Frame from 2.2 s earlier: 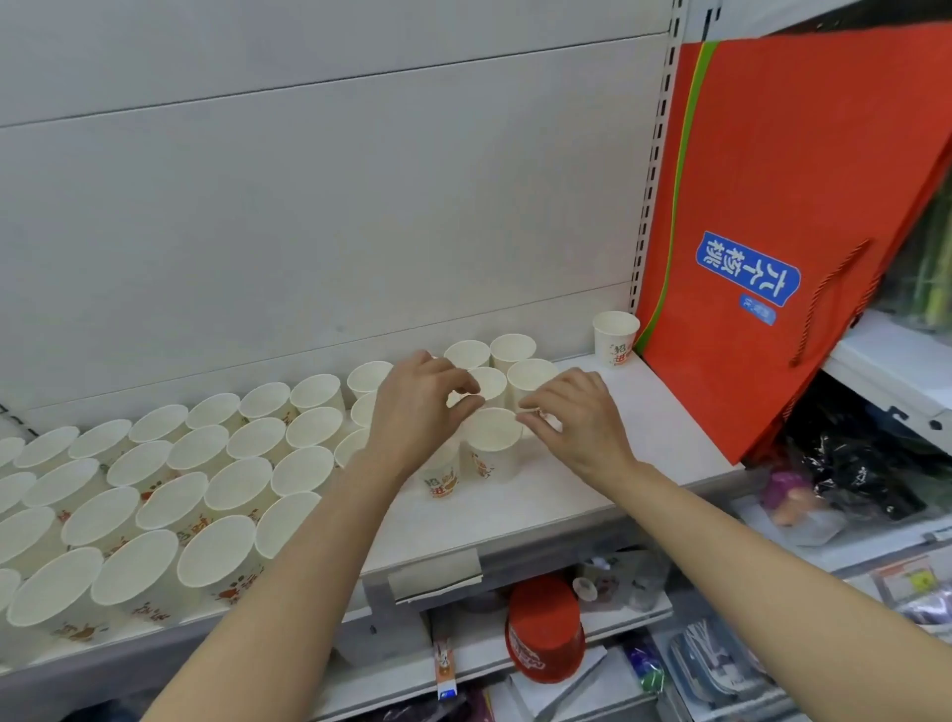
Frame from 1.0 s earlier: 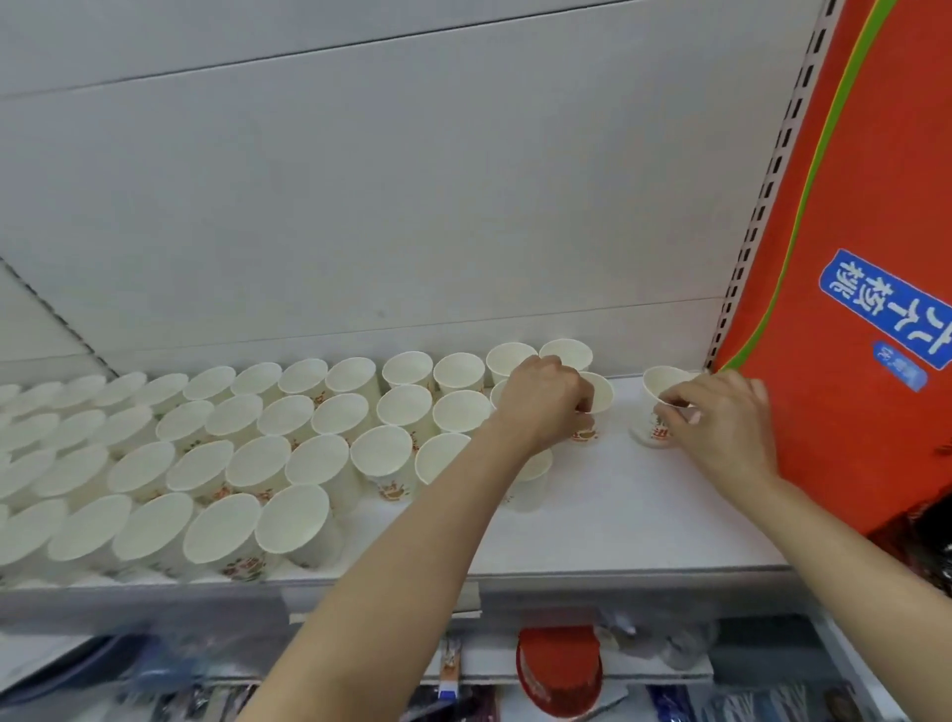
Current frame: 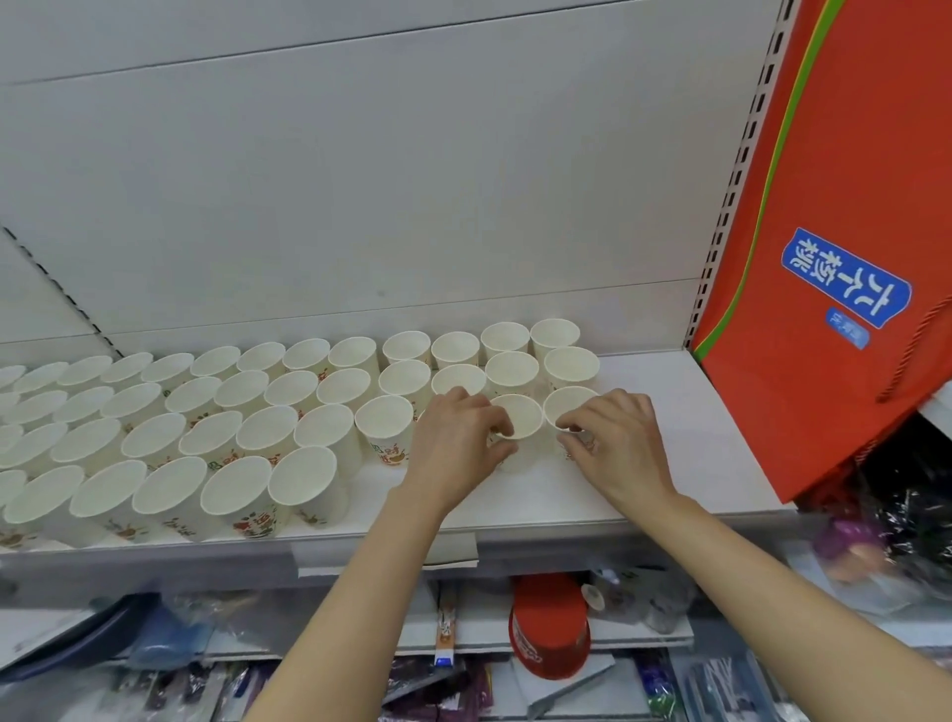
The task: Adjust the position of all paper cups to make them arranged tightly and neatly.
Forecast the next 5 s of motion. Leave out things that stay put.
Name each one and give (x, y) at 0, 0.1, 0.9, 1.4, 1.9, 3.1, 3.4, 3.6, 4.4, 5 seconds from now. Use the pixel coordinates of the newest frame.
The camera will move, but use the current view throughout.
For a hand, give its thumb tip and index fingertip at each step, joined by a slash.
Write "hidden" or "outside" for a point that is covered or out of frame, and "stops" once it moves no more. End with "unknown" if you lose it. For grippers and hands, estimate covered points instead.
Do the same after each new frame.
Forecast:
white printed paper cup: (568, 417) (564, 419) (571, 427) (571, 427) (568, 426) (474, 476) (444, 486) stops
white printed paper cup: (518, 426) (513, 424) hidden hidden (496, 432) (335, 510) (335, 511) (331, 509) (340, 480) (340, 480)
white printed paper cup: hidden hidden (443, 439) (450, 435) hidden (460, 424) stops
white printed paper cup: (385, 427) (385, 427) (401, 424) (405, 426) (394, 417) stops
left hand: (514, 440)/(505, 431) (511, 435)/(504, 432) (398, 433)/(404, 429) (405, 436)/(406, 428) (492, 416)/(492, 404) (380, 466)/(381, 467) (390, 497)/(381, 473) (360, 493)/(366, 475) (463, 388)/(469, 389) (515, 384)/(520, 373)
right hand: (561, 435)/(565, 428) (559, 435)/(563, 431) (457, 451)/(455, 438) (463, 450)/(462, 444) (578, 429)/(583, 411) (486, 492)/(491, 485) (461, 499)/(460, 493) (461, 501)/(449, 495) (561, 414)/(563, 413) (585, 389)/(583, 384)

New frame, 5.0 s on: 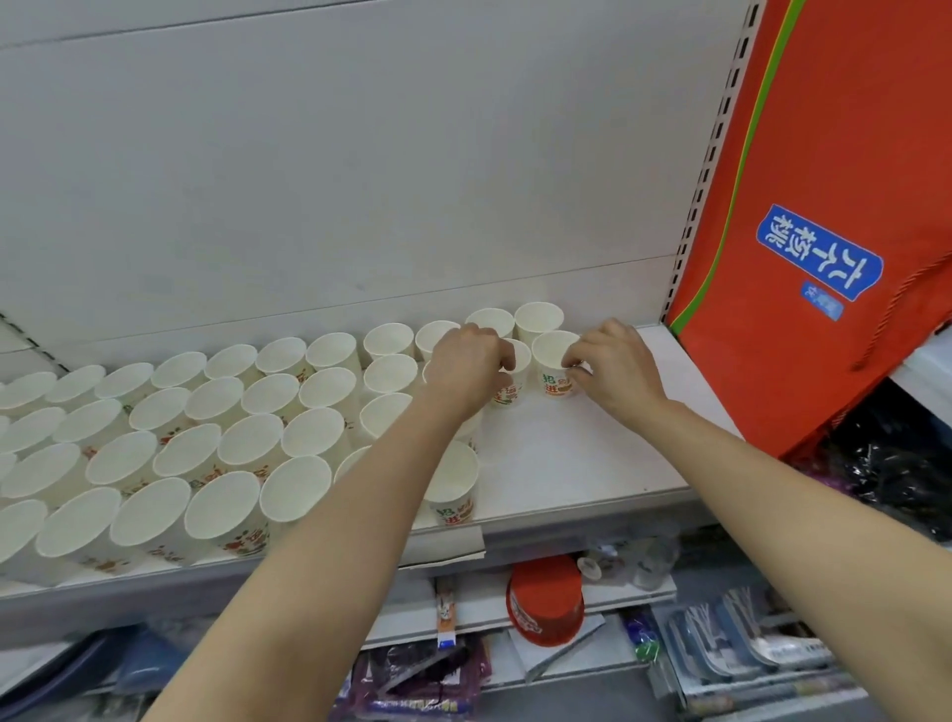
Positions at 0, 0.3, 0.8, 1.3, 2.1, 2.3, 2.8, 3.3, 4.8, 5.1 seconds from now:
white printed paper cup: (555, 362) (551, 394) (509, 422) stops
white printed paper cup: (538, 320) (538, 320) (538, 320) (538, 330) (570, 340) (593, 401) (518, 472) (508, 473) (523, 470) (521, 463)
left hand: (507, 372)/(509, 360) (480, 393)/(472, 377) (456, 503)/(441, 499) (449, 431)/(447, 424) (455, 444)/(450, 432) (453, 454)/(449, 445) (455, 494)/(444, 470) (462, 485)/(455, 467) (459, 499)/(443, 479) (478, 483)/(464, 479)
right hand: (574, 372)/(573, 368) (569, 402)/(570, 395) (525, 433)/(527, 425) (558, 335)/(561, 326) (574, 350)/(575, 350) (597, 412)/(595, 407) (530, 489)/(527, 480) (503, 493)/(508, 477) (508, 478)/(516, 452) (521, 473)/(528, 468)

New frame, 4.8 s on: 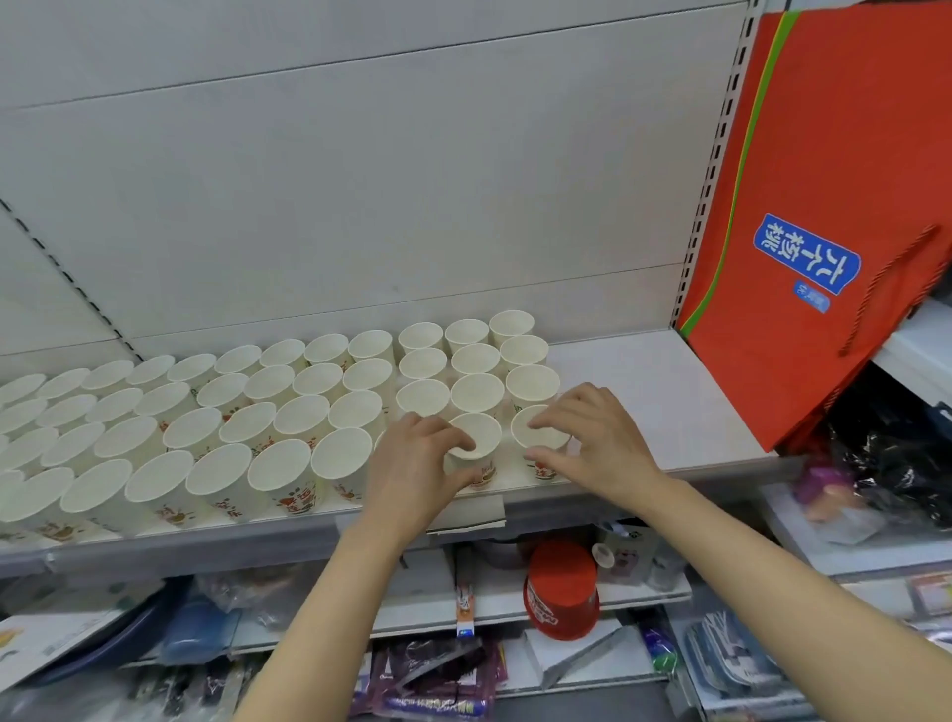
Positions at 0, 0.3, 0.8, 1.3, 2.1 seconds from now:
white printed paper cup: (390, 442) (390, 442) (406, 458) (417, 459) (408, 466)
left hand: (483, 466)/(469, 449) (500, 453)/(487, 450) (407, 469)/(399, 447) (427, 458)/(423, 456) (342, 485)/(338, 463)
right hand: (526, 445)/(534, 426) (538, 445)/(545, 441) (496, 453)/(500, 435) (480, 463)/(487, 455) (426, 471)/(424, 454)

